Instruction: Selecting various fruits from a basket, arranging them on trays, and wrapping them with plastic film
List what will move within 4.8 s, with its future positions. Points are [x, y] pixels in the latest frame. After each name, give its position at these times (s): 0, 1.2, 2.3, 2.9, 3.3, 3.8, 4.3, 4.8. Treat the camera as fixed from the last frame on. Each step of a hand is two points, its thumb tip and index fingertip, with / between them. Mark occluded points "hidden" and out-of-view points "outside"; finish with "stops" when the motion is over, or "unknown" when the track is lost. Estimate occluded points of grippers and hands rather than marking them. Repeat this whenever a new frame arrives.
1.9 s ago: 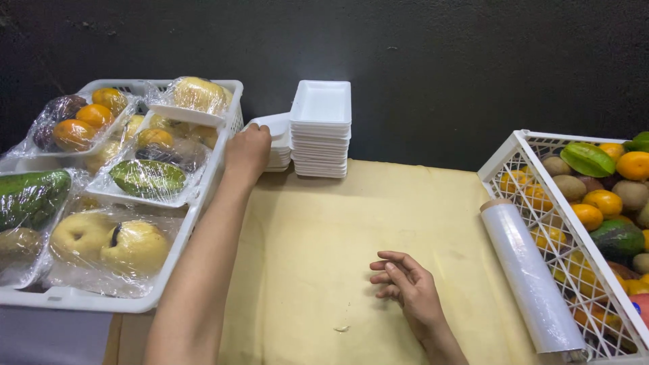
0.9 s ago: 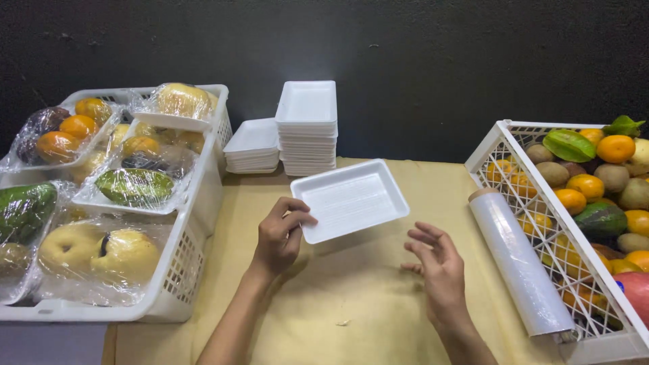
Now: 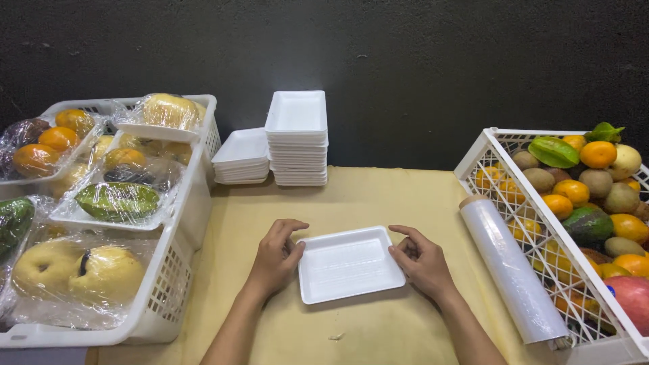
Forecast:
small orange: [557, 205] [557, 205] [554, 205] [560, 200] [561, 154] [410, 211] [345, 230] [317, 247]
left hand: [300, 245]/[308, 229] [304, 245]/[310, 234] [306, 246]/[312, 236] [303, 248]/[309, 237] [295, 242]/[301, 232] [347, 239]/[352, 222] [348, 247]/[345, 213] [321, 266]/[323, 236]
right hand: [392, 251]/[390, 229] [405, 243]/[397, 230] [553, 223]/[553, 192] [548, 213]/[570, 195] [553, 168]/[573, 137] [403, 232]/[417, 196] [348, 247]/[347, 226] [332, 259]/[325, 238]

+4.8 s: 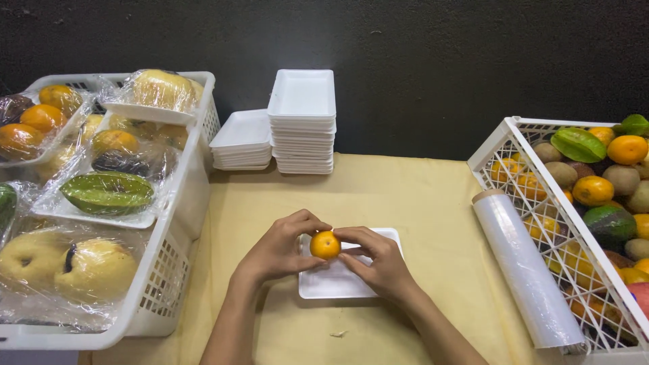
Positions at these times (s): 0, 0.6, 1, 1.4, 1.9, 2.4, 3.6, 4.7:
speckled orange: [592, 191] [592, 191] [592, 191] [597, 188] [607, 178] [564, 195] [361, 242] [374, 246]
left hand: [329, 264]/[332, 233] [321, 260]/[336, 230] [328, 269]/[341, 226] [327, 267]/[342, 227] [338, 251]/[340, 219] [443, 284]/[444, 240] [340, 272]/[346, 225] [348, 266]/[351, 233]
right hand: [341, 257]/[335, 235] [513, 232]/[510, 208] [626, 182]/[625, 164] [584, 205]/[599, 180] [602, 198]/[610, 165] [550, 222]/[555, 173] [361, 263]/[363, 226] [570, 156]/[567, 135]

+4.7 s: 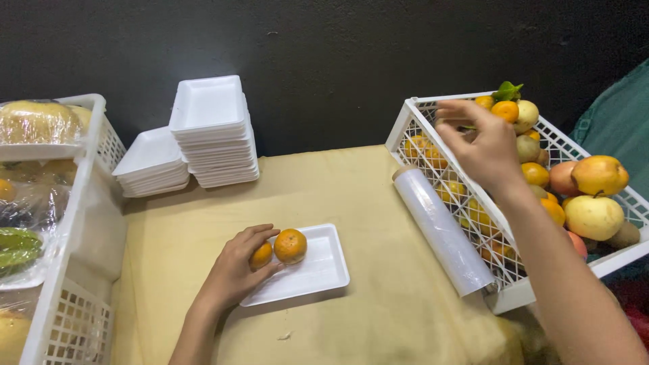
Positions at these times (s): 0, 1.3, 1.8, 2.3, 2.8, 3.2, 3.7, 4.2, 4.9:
orange: hidden [457, 126] [359, 195] [320, 236] stops
brown kiwi: [501, 141] [501, 141] [501, 141] [501, 141] [501, 141] [501, 141] [501, 141] [495, 137] [460, 142]
left hand: [281, 266]/[278, 233] [369, 226]/[369, 186] [365, 206]/[355, 164] [307, 263]/[306, 226] [299, 263]/[300, 238] [301, 263]/[304, 228] [312, 261]/[313, 228] [320, 256]/[317, 222] [357, 223]/[359, 190]
right hand: [441, 125]/[437, 106] [456, 148]/[459, 106] [356, 221]/[359, 174] [322, 255]/[316, 219] [325, 261]/[315, 223] [351, 234]/[344, 198] [537, 130]/[537, 116] [482, 143]/[527, 94] [462, 161]/[466, 99]

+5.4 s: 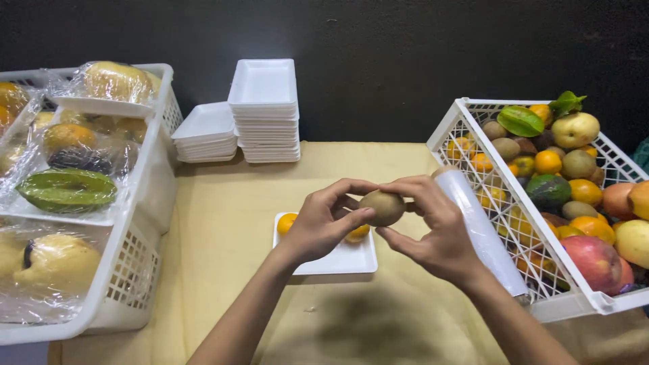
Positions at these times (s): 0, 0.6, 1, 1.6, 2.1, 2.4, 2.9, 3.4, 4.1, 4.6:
brown kiwi: [381, 207] [309, 253] [306, 254] stops
bright orange: [549, 162] [549, 162] [549, 162] [549, 162] [556, 154] [538, 134] [390, 209] [342, 249] [338, 255] [338, 256]
roll of plastic film: [481, 231] [481, 231] [481, 231] [481, 231] [481, 231] [481, 231] [481, 231] [481, 231] [473, 228] [449, 237]
left hand: [374, 211]/[374, 186] [302, 249]/[304, 242] [304, 255]/[308, 249] [304, 258]/[306, 253] [328, 246]/[328, 234] [393, 199]/[400, 173] [388, 218]/[384, 189] [329, 252]/[328, 240] [331, 260]/[331, 253] [337, 253]/[343, 239]
right hand: [377, 232]/[383, 186] [305, 265]/[319, 252] [324, 268]/[329, 244] [569, 162]/[570, 142] [546, 168]/[553, 145] [530, 156]/[536, 111] [389, 227]/[394, 187] [340, 266]/[341, 233] [467, 228]/[485, 209] [448, 240]/[466, 217]

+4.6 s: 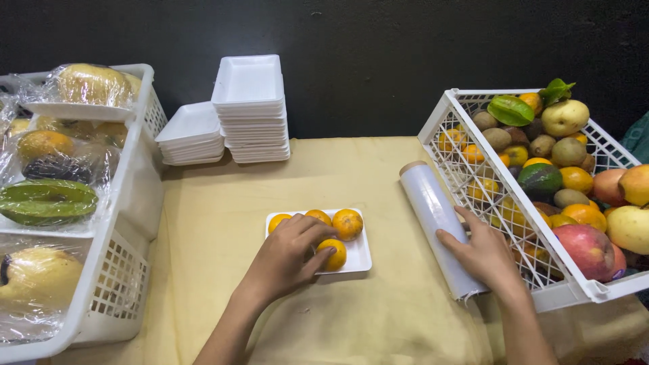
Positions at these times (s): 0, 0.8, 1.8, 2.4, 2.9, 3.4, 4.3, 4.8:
roll of plastic film: [442, 229] [375, 167] [388, 170] [411, 163] [416, 161] [415, 164] [418, 161] [420, 162]
left hand: [330, 252]/[335, 237] [355, 190]/[353, 184] [351, 198]/[352, 198] [375, 233]/[373, 221] [382, 236]/[382, 225] [382, 236]/[378, 234] [385, 258]/[381, 233] [381, 248]/[383, 234]
right hand: [441, 232]/[459, 208] [389, 186]/[392, 153] [386, 197]/[411, 159] [404, 190]/[434, 157] [397, 191]/[439, 153] [419, 190]/[440, 153] [420, 181]/[444, 146] [420, 183]/[447, 149]

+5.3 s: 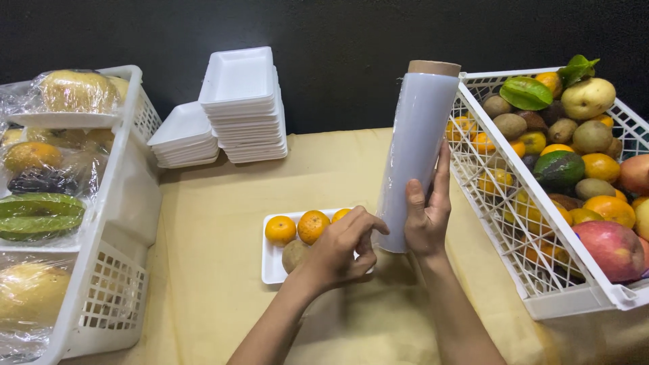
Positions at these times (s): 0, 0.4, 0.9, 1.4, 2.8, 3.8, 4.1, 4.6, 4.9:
roll of plastic film: [416, 157] [418, 157] [414, 157] [413, 158] [394, 163] [390, 166] [390, 164] [398, 165] [408, 163]
left hand: [364, 247]/[384, 233] [364, 250]/[384, 234] [369, 246]/[372, 239] [365, 254]/[382, 227] [363, 157]/[351, 153] [357, 144]/[342, 148] [354, 147]/[350, 152] [361, 179]/[351, 194] [361, 185]/[351, 193]
right hand: [414, 180]/[446, 142] [416, 177]/[450, 140] [412, 180]/[444, 142] [411, 180]/[442, 141] [391, 192]/[420, 144] [397, 191]/[413, 144] [390, 187]/[419, 143] [391, 184]/[410, 151] [380, 187]/[418, 148]

